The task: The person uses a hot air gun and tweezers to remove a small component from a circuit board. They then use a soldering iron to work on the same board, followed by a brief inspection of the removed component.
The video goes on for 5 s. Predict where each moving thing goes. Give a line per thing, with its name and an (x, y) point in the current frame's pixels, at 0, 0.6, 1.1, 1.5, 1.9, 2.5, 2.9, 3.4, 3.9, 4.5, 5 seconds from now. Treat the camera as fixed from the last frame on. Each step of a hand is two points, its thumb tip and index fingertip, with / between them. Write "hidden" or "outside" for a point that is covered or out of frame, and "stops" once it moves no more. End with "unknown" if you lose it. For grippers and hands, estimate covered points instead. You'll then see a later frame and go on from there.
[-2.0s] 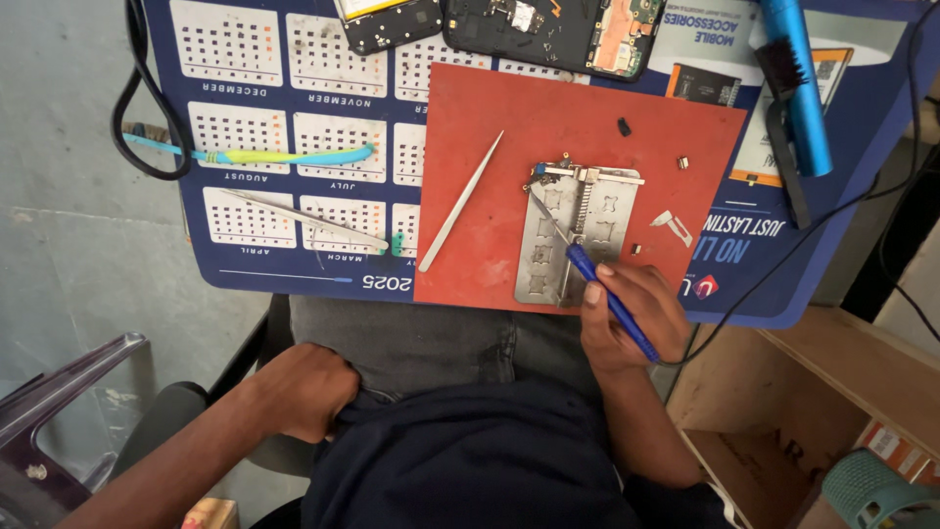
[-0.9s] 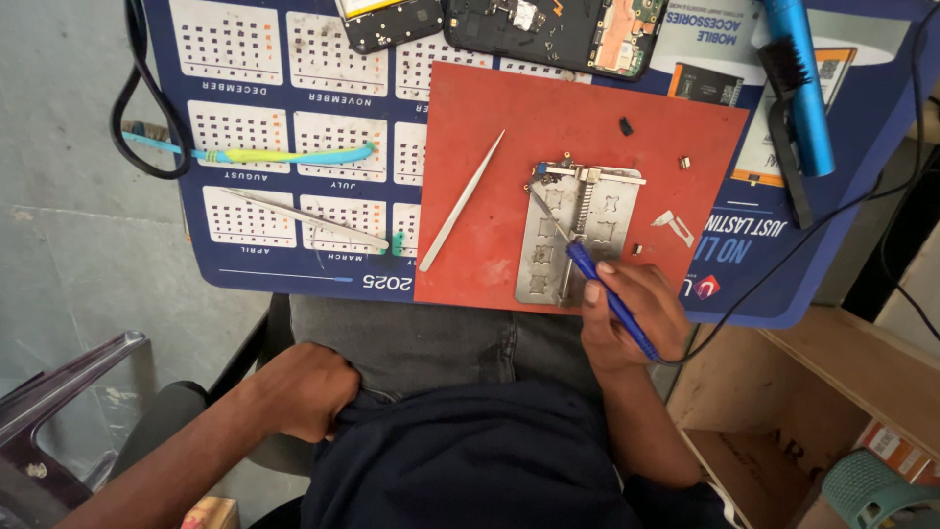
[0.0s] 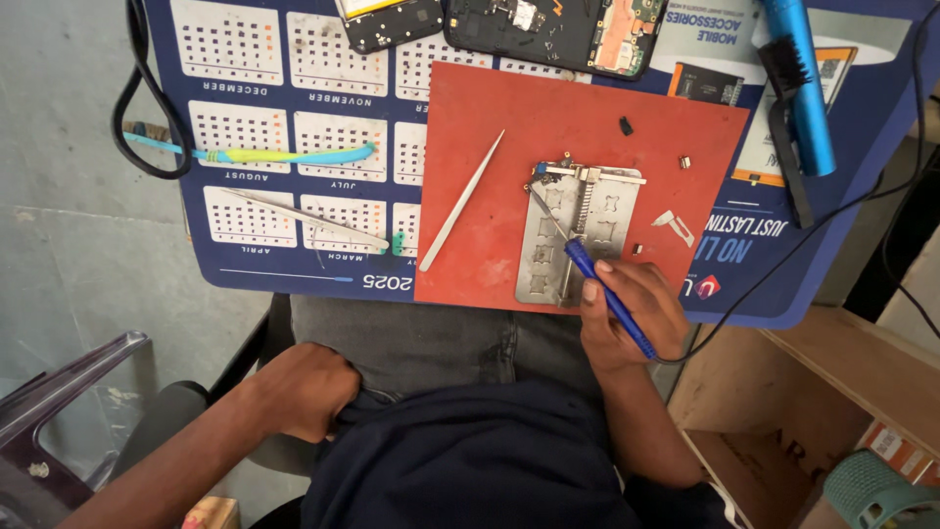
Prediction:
right hand: (592, 274)/(607, 261) (593, 275)/(607, 261) (593, 275)/(607, 261) (594, 277)/(610, 261) (594, 276)/(607, 263) (593, 275)/(606, 263) (587, 277)/(602, 267) (583, 280)/(598, 270) (578, 279)/(593, 271) stops

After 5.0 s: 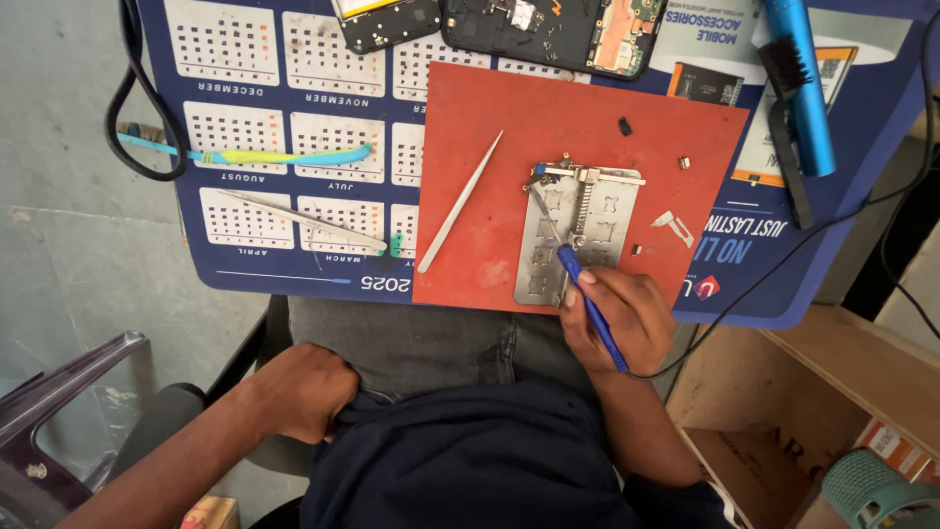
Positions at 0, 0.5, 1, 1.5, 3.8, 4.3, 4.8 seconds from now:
left hand: (326, 436)/(319, 412) (328, 435)/(320, 413) (326, 433)/(319, 411) (326, 432)/(319, 411) (340, 380)/(332, 376) (328, 389)/(322, 384) (331, 408)/(329, 400)
right hand: (573, 281)/(586, 274) (574, 282)/(587, 275) (574, 282)/(587, 275) (573, 282)/(587, 276) outside unknown

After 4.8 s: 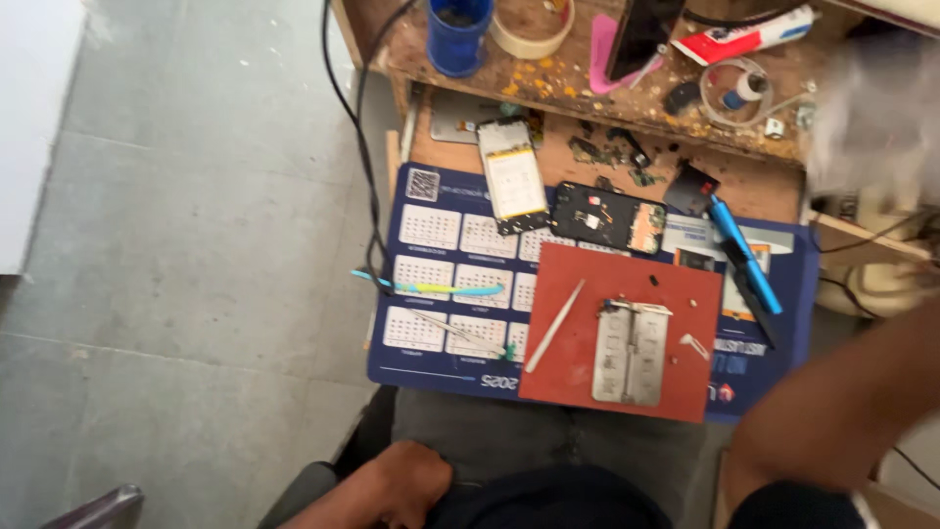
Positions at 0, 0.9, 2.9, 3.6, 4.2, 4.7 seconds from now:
clear spray bottle: (874, 118) (665, 403) hidden hidden hidden hidden
black cleaning brush: (743, 288) (743, 288) (743, 288) (744, 283) (745, 281) (696, 315)
blue cylindrical rotary tool: (745, 256) (745, 256) (745, 256) (745, 256) (743, 237) (763, 246)
left hand: (411, 523)/(410, 514) outside/(405, 524) outside/(409, 511) (590, 450)/(614, 397) (625, 442)/(666, 373) (635, 422)/(665, 369)
right hand: (881, 159)/outside (626, 376)/(634, 310) unknown

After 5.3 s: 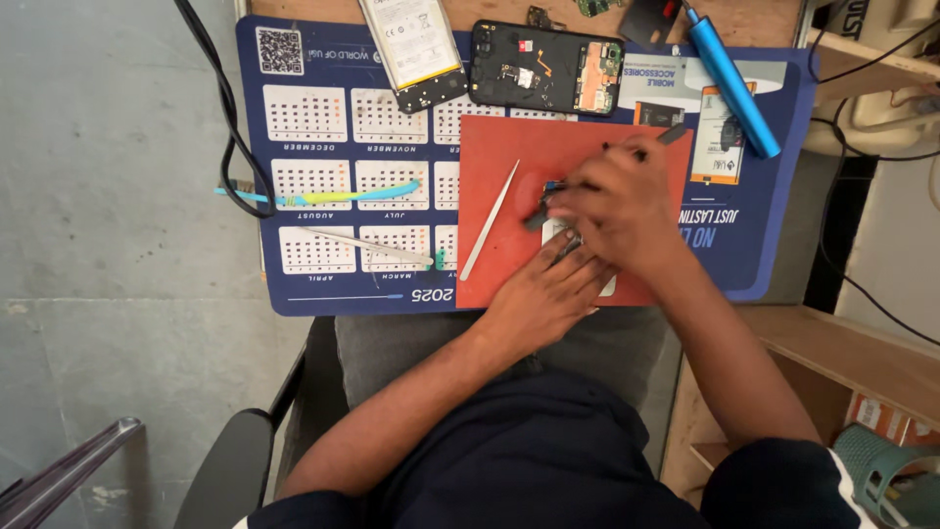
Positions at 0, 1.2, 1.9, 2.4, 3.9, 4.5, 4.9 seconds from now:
black cleaning brush: (604, 178) (589, 187) (587, 183) (601, 171) (619, 186) (683, 214) (586, 269)
left hand: (591, 307)/(618, 256) (588, 311)/(607, 263) (588, 311)/(609, 263) (589, 312)/(610, 260) (590, 309)/(601, 272) (583, 271)/(589, 251) (552, 213)/(540, 175)
right hand: (580, 196)/(573, 194) (570, 199)/(563, 197) (566, 199)/(558, 193) (578, 193)/(563, 192) (579, 191)/(582, 189) (660, 209)/(668, 198) (567, 270)/(593, 249)

